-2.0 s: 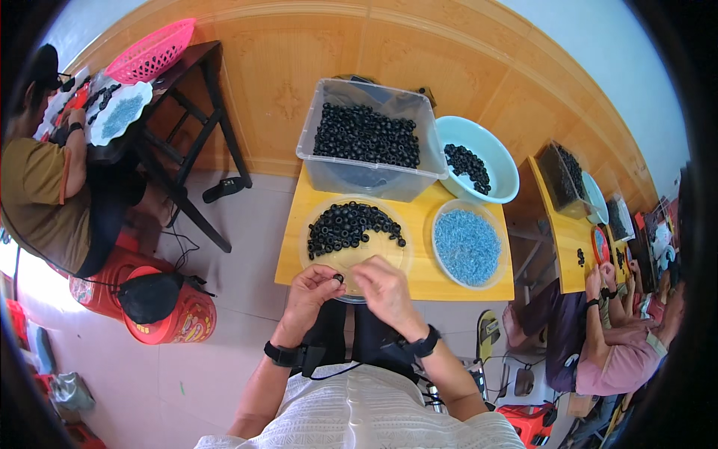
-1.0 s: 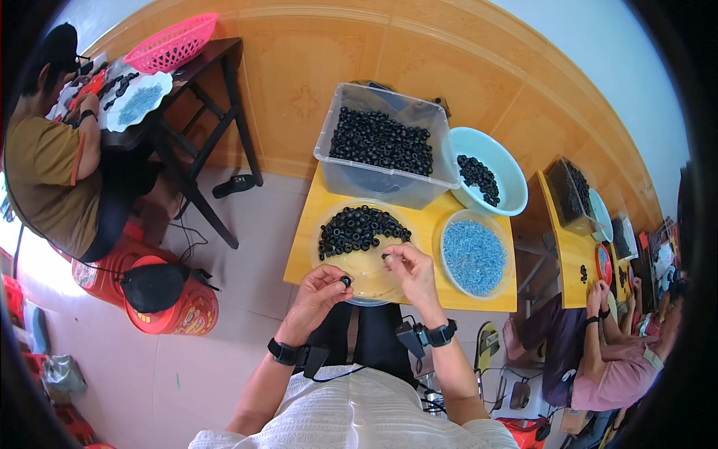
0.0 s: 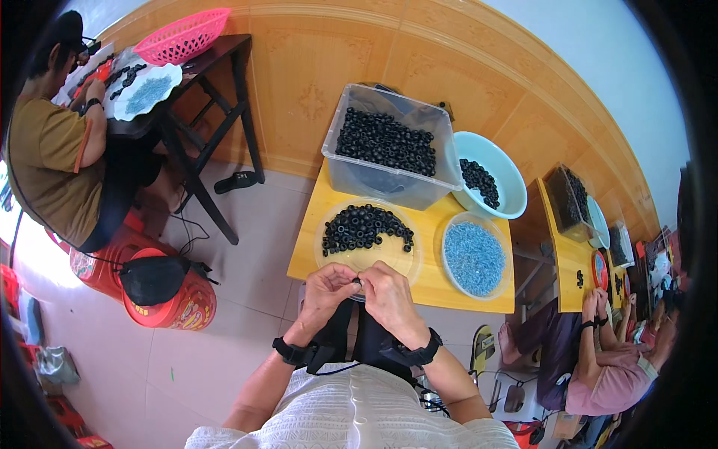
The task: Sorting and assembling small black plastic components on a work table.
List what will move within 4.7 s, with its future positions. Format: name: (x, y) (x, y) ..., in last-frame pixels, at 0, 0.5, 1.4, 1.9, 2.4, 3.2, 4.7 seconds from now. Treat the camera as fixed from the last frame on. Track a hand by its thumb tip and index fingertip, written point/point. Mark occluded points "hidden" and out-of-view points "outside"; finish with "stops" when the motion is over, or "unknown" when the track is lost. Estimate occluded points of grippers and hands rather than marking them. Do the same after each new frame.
left hand: (358, 286)/(354, 275) (358, 277)/(351, 266) (354, 275)/(362, 280) (362, 274)/(368, 283) (351, 271)/(357, 273) (351, 273)/(357, 273) (366, 251)/(371, 240)
right hand: (367, 281)/(363, 274) (366, 275)/(366, 269) (360, 283)/(362, 267) (368, 282)/(369, 274) (499, 193)/(504, 184) (374, 251)/(387, 246) (374, 259)/(378, 253)

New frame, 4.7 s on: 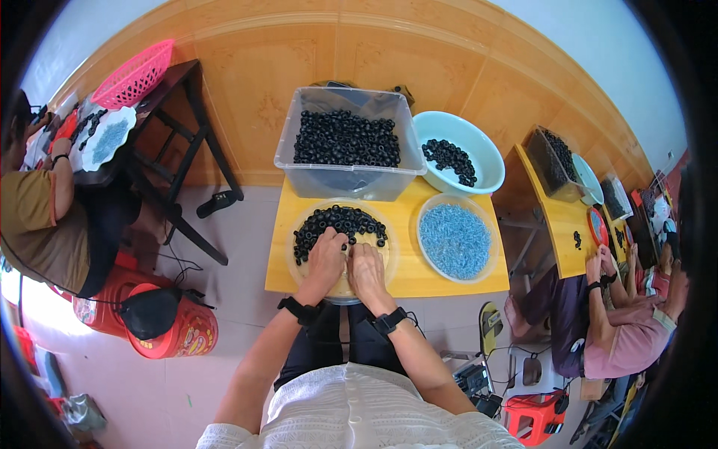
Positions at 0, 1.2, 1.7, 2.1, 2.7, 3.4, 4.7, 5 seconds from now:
black plastic ring: (344, 246) (332, 273) (339, 281) (342, 285) (325, 279) (321, 278) (336, 275) (337, 276)
small black plastic insert: hidden hidden hidden hidden hidden (350, 241) (345, 276) (343, 274)
tiny blue plastic pin: hidden (356, 263) (342, 279) (344, 284) hidden hidden hidden hidden
left hand: (341, 252)/(344, 241) (327, 273)/(334, 264) (333, 281)/(339, 273) (337, 287)/(344, 278) (319, 280)/(325, 270) (314, 279)/(320, 269) (328, 277)/(334, 266) (331, 278)/(335, 267)
right hand: (351, 259)/(354, 253) (360, 263)/(361, 256) (347, 282)/(346, 275) (348, 286)/(350, 281) (353, 242)/(349, 239) (357, 245)/(351, 237) (351, 273)/(345, 268) (353, 273)/(345, 266)

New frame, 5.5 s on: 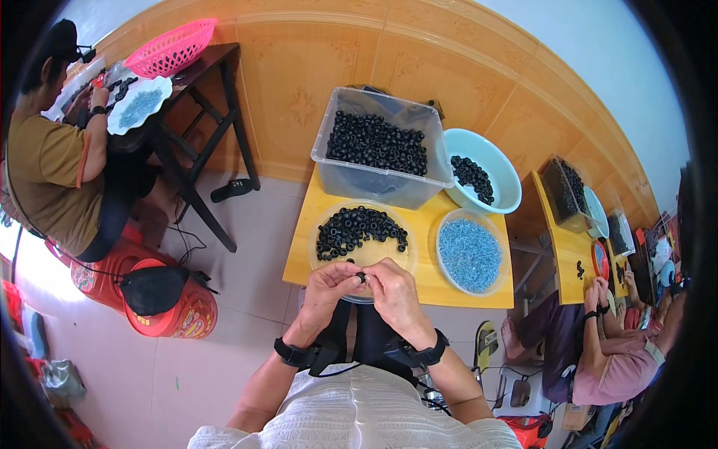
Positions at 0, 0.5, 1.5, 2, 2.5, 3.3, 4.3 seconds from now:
left hand: (357, 280)/(359, 269) (361, 278)/(357, 266) (359, 275)/(365, 277) (360, 275)/(367, 283) (341, 272)/(348, 276) (340, 272)/(344, 270) (344, 274)/(343, 263)
right hand: (370, 276)/(367, 271) (370, 271)/(370, 267) (366, 279)/(368, 269) (365, 281)/(371, 275) (484, 183)/(493, 164) (372, 272)/(367, 264) (377, 265)/(371, 259)

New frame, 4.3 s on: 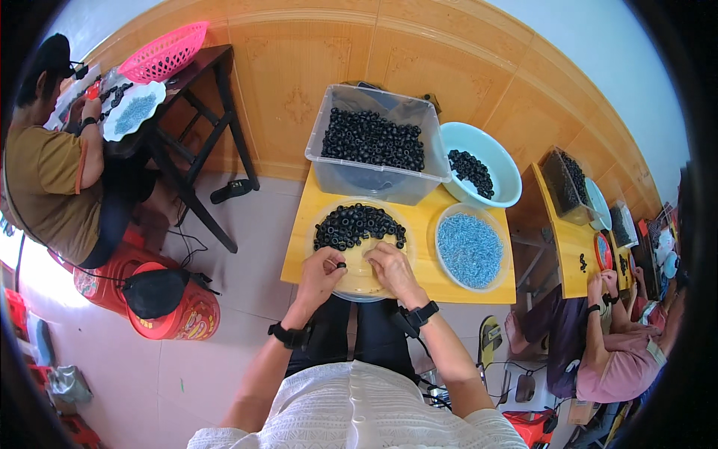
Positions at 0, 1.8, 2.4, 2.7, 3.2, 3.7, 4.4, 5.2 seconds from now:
black plastic ring: (341, 265) (344, 278) (341, 276) (332, 272) (325, 273) (331, 274) (347, 280) (351, 281)
small black plastic insert: hidden hidden hidden hidden (358, 243) (375, 250) (353, 279) (354, 282)
right hand: (376, 263)/(370, 257) (355, 276)/(352, 274) (351, 278)/(350, 274) (366, 260)/(365, 254) (364, 245)/(362, 240) (373, 254)/(372, 245) (364, 278)/(356, 263) (360, 281)/(353, 271)

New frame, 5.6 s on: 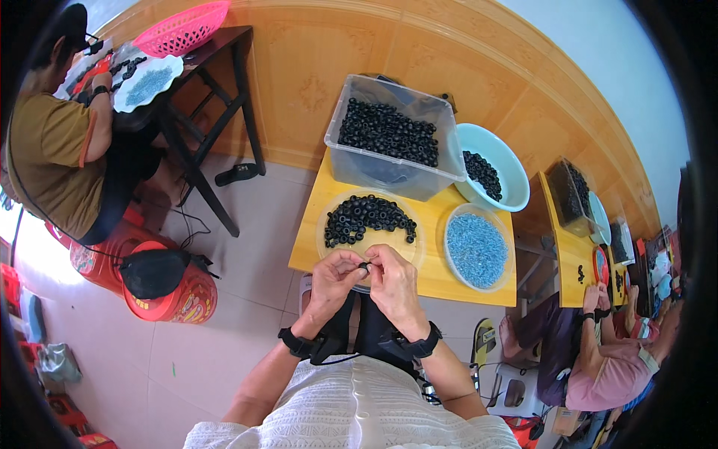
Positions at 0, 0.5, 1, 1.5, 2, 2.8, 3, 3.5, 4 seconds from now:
right hand: (374, 265)/(370, 253) (368, 267)/(370, 259) (363, 270)/(369, 260) (368, 269)/(372, 261) (367, 269)/(371, 266) (479, 249)/(494, 230) (464, 275)/(485, 247) (464, 255)/(480, 245) (484, 239)/(485, 244)

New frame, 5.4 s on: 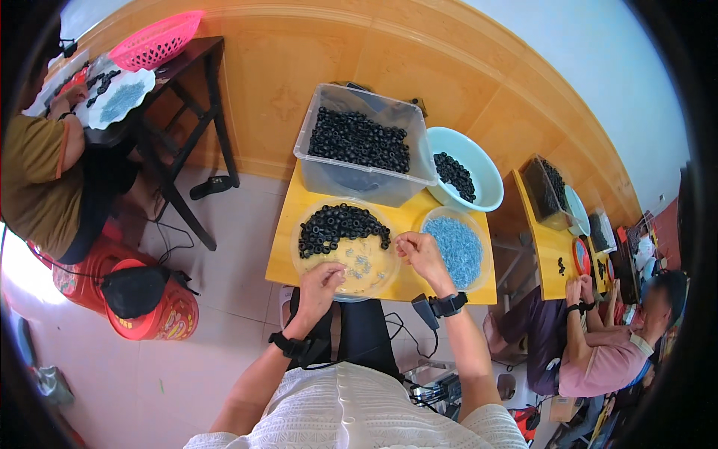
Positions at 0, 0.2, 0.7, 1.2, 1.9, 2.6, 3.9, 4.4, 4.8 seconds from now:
left hand: (339, 275)/(342, 269) (324, 270)/(327, 262) (315, 270)/(318, 264) (316, 270)/(318, 265) (334, 281)/(334, 275) (328, 280)/(326, 274) stops
right hand: (400, 242)/(397, 242) (405, 251)/(403, 246) (372, 266)/(367, 263) (390, 252)/(385, 245) (343, 287)/(343, 274) (383, 276)/(386, 263) (386, 261)/(379, 253) stops

